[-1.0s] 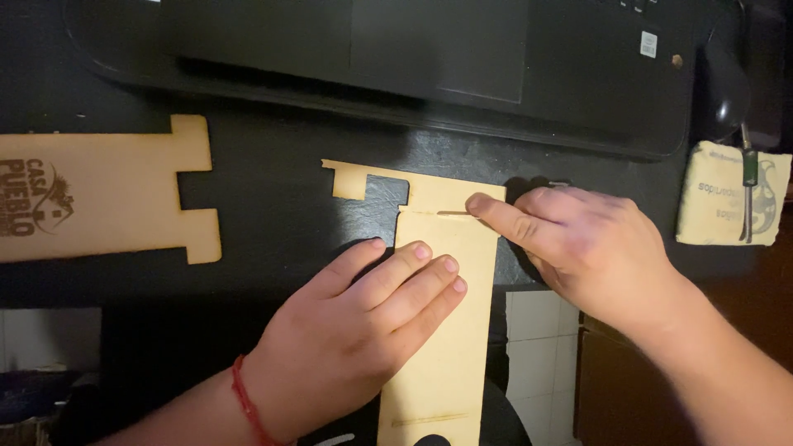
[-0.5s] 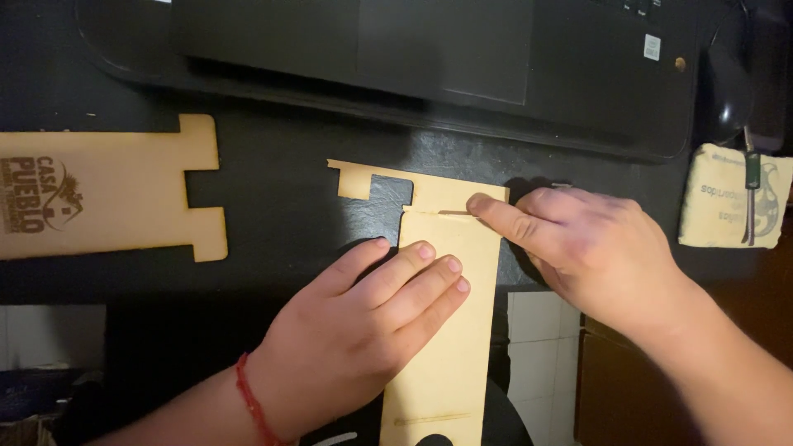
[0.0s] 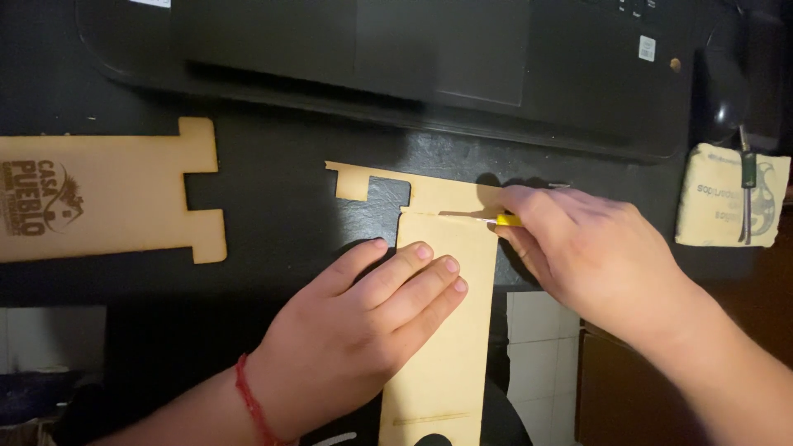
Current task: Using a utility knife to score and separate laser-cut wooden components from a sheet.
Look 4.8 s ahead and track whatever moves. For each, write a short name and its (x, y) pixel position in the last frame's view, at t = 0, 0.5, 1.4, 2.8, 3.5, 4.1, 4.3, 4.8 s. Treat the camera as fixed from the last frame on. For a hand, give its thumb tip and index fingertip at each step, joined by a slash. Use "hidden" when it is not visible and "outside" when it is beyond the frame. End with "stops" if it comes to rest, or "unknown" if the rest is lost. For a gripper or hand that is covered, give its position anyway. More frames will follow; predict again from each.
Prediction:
yellow utility knife: (508, 221) (548, 234) (554, 232) (454, 215) (461, 215) (485, 218) (484, 218) (492, 219)
right hand: (505, 230)/(501, 198) (564, 259)/(539, 223) (556, 256)/(521, 213) (474, 222)/(492, 217) (522, 228)/(507, 224) (535, 232)/(516, 216) (529, 227)/(504, 205) (515, 224)/(507, 208)

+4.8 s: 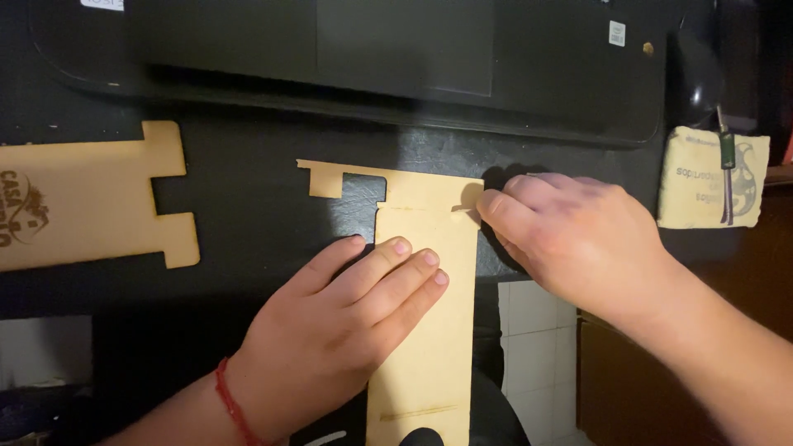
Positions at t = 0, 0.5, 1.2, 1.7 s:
yellow utility knife: (473, 209) (482, 210) (509, 215) (513, 210)
right hand: (496, 213)/(487, 199) (516, 221)/(504, 202) (543, 224)/(526, 209) (535, 217)/(531, 208)

